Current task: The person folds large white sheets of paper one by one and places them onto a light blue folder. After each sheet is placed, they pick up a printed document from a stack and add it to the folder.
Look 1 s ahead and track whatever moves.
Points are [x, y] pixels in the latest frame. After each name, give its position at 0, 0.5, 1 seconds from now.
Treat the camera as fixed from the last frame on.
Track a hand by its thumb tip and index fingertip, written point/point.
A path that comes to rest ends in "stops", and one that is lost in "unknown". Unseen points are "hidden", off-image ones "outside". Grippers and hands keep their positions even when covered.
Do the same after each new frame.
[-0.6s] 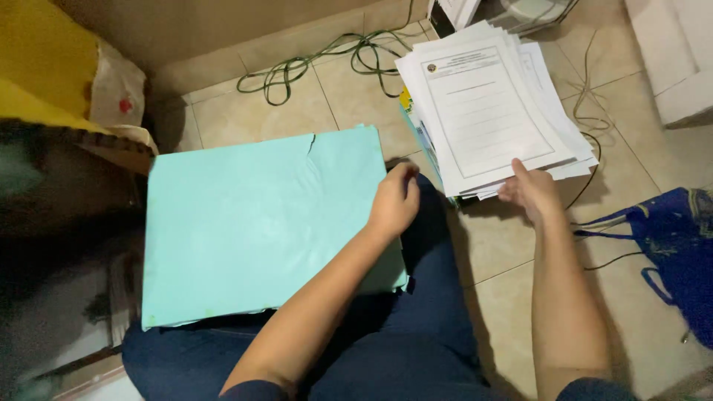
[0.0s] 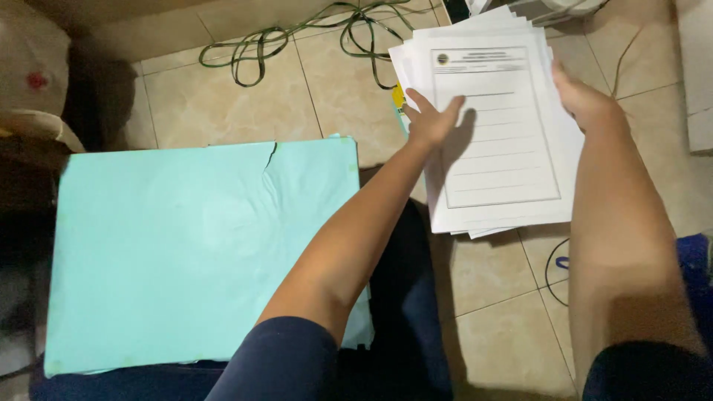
stack of printed white documents: [492, 125] [508, 124] [532, 145]
left hand: [457, 101]/[408, 95] [474, 119]/[413, 113] [294, 243]/[272, 182]
right hand: [562, 58]/[546, 83] [554, 89]/[576, 103] [528, 243]/[556, 170]

